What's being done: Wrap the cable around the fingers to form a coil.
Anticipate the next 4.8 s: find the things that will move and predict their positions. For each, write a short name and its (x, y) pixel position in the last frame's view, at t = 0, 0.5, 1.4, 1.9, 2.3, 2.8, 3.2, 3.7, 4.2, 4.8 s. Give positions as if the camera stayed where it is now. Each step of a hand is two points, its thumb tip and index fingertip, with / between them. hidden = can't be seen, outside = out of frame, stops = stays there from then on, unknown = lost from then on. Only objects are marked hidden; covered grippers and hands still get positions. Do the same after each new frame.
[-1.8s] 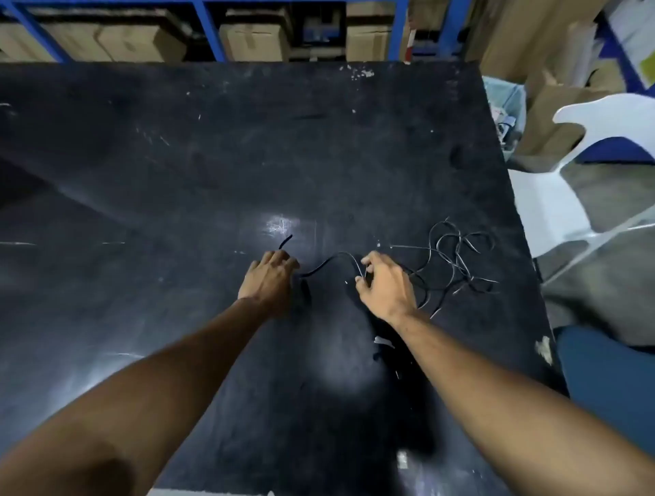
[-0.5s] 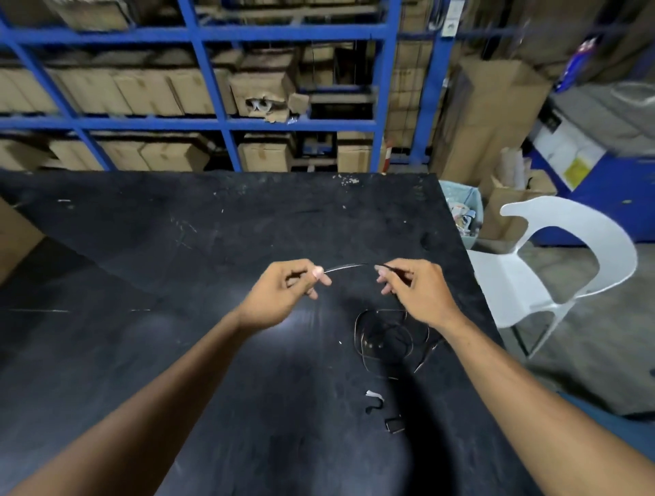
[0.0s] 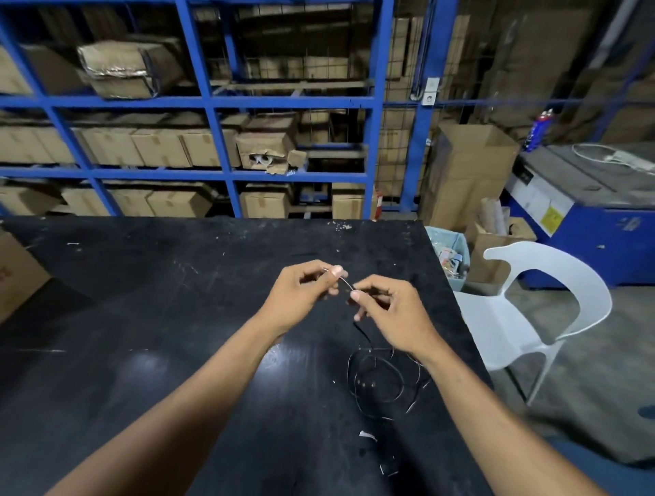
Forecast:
thin black cable: (377, 358) (380, 363) (407, 370) (404, 368) (399, 372) (392, 380) (399, 362) (403, 305) (376, 311) (327, 209)
left hand: (339, 268)/(346, 277) (333, 245)/(360, 248) (358, 260)/(386, 272) (356, 258)/(377, 260) (342, 240)/(362, 236) (309, 189)/(331, 176) (351, 235)/(380, 241) (352, 230)/(365, 234) (324, 171)/(345, 164) (335, 158)/(371, 157)
right hand: (356, 293)/(353, 296) (347, 295)/(342, 293) (378, 259)/(382, 266) (368, 238)/(374, 245) (360, 251)/(351, 252) (363, 302)/(349, 306) (370, 259)/(378, 270) (373, 217)/(368, 229) (360, 213)/(355, 212) (351, 229)/(350, 243)

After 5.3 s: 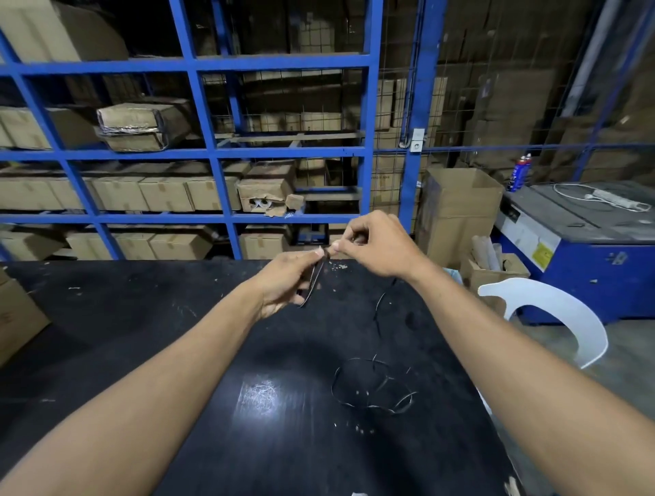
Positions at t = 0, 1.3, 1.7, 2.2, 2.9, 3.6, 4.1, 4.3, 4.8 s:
thin black cable: (315, 278) (316, 312) (313, 273) (305, 237) (320, 299) (303, 243) (315, 266) (321, 297) (312, 285)
left hand: (322, 247)/(335, 256) (331, 284)/(351, 290) (308, 240)/(326, 235) (294, 199)/(317, 189) (335, 268)/(347, 274) (290, 218)/(308, 209) (317, 230)/(350, 224) (330, 262)/(357, 265) (317, 255)/(330, 266)
right hand: (335, 242)/(342, 254) (339, 275)/(355, 271) (332, 264)/(320, 247) (341, 291)/(338, 306) (336, 250)/(352, 254) (333, 281)/(322, 276) (344, 285)/(349, 299) (339, 275)/(355, 274) (327, 245)/(331, 254)

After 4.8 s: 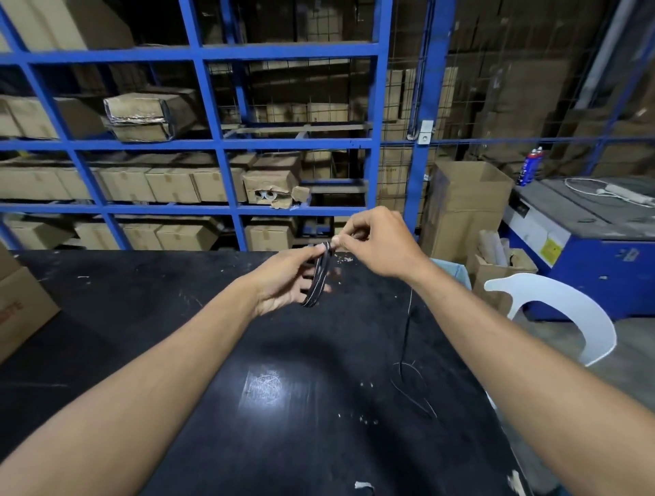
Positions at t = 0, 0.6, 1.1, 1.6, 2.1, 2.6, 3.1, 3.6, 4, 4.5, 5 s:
thin black cable: (319, 276) (295, 221) (323, 306) (320, 293) (309, 254) (312, 260) (312, 305) (309, 280) (304, 253) (332, 310) (323, 295)
left hand: (324, 247)/(337, 257) (280, 193)/(300, 182) (336, 274)/(358, 278) (331, 268)/(340, 282) (299, 227)/(315, 221) (313, 228)/(343, 221) (322, 277)/(330, 289) (305, 253)/(324, 250) (292, 227)/(315, 220) (339, 274)/(367, 277) (324, 268)/(339, 280)
right hand: (334, 236)/(339, 245) (337, 301)/(322, 300) (343, 286)/(364, 281) (345, 255)/(345, 265) (339, 289)/(324, 271) (337, 284)/(336, 295) (319, 252)/(335, 251) (341, 278)/(330, 274) (339, 318)/(327, 320) (343, 298)/(345, 310) (344, 262)/(331, 262)

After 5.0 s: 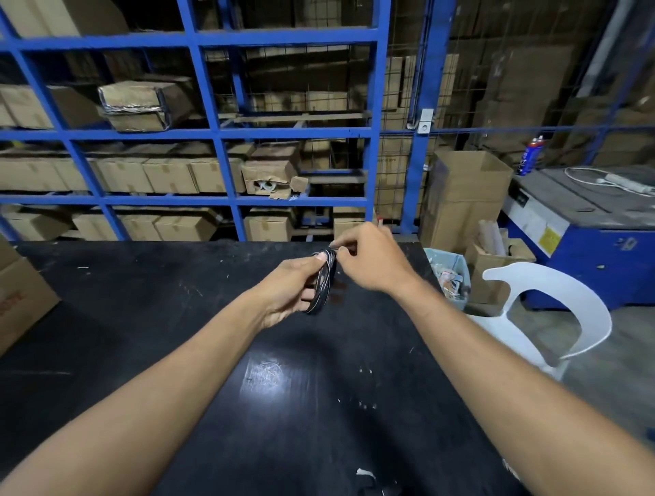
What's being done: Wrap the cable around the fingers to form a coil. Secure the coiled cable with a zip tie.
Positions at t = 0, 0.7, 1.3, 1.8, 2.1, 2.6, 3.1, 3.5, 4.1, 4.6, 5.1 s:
thin black cable: (322, 281) (308, 254) (322, 280) (333, 292) (340, 315) (341, 318) (348, 350) (344, 381) (321, 409) (334, 371) (358, 342)
black tie strap with white tip: (366, 476) (366, 476) (366, 476) (366, 476) (366, 476) (366, 476) (366, 476) (366, 476) (364, 464) (364, 361) (363, 350)
left hand: (323, 255)/(338, 266) (294, 228)/(316, 222) (310, 247)/(312, 268) (322, 254)/(313, 278) (340, 273)/(327, 297) (339, 278)/(339, 301) (346, 319)/(341, 338) (344, 351)/(338, 369) (316, 377)/(312, 394) (326, 343)/(319, 367) (350, 327)/(338, 345)
right hand: (344, 248)/(331, 248) (336, 310)/(337, 300) (342, 299)/(346, 275) (366, 285)/(359, 276) (342, 280)/(336, 265) (347, 290)/(347, 282) (352, 326)/(354, 320) (379, 368)/(373, 367) (376, 477)/(367, 471) (384, 377)/(375, 370) (371, 358)/(367, 353)

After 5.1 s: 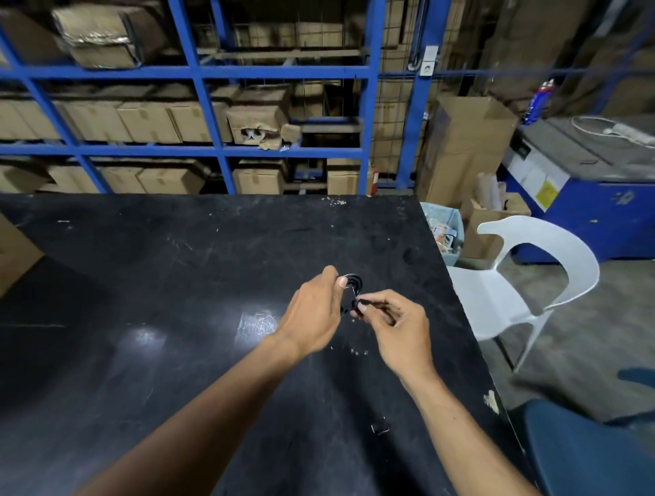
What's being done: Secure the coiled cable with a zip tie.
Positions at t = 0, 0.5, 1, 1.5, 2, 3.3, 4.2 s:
thin black cable: (350, 290) (363, 285) (371, 281) (370, 282) (366, 307) (335, 263) (348, 261)
black tie strap with white tip: (355, 297) (363, 273) (366, 266) (373, 261) (383, 271) (306, 233) (317, 246)
left hand: (342, 276)/(330, 294) (356, 274)/(349, 288) (365, 277)/(355, 295) (360, 271)/(350, 289) (372, 280)/(364, 297) (307, 241)/(316, 261) (317, 255)/(335, 268)
right hand: (363, 307)/(359, 302) (368, 295)/(364, 288) (373, 287)/(378, 285) (379, 286)/(379, 281) (384, 275)/(383, 270) (367, 294)/(368, 288) (372, 267)/(379, 257)

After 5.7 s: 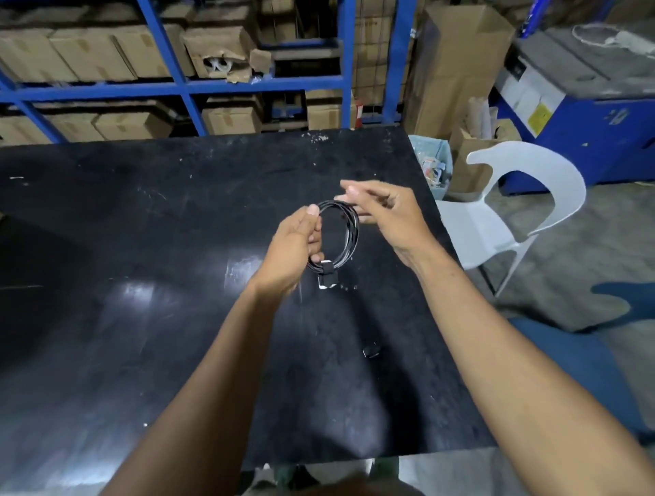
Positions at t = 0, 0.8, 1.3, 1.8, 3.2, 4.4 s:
thin black cable: (335, 235) (327, 264) (324, 271) (325, 239) (359, 240) (364, 273)
black tie strap with white tip: (326, 276) (324, 297) (318, 304) (328, 260) hidden hidden
black tie strap: (370, 351) (371, 347) (367, 323) (338, 241) (360, 194) (373, 235)
left hand: (315, 208)/(318, 229) (308, 240)/(309, 260) (305, 247)/(308, 267) (311, 222)/(304, 249) (355, 218)/(345, 243) (359, 256)/(361, 273)
right hand: (347, 194)/(342, 187) (364, 354)/(370, 355) (360, 331)/(363, 328) (347, 264)/(351, 259) (370, 233)/(368, 225) (373, 255)/(373, 243)

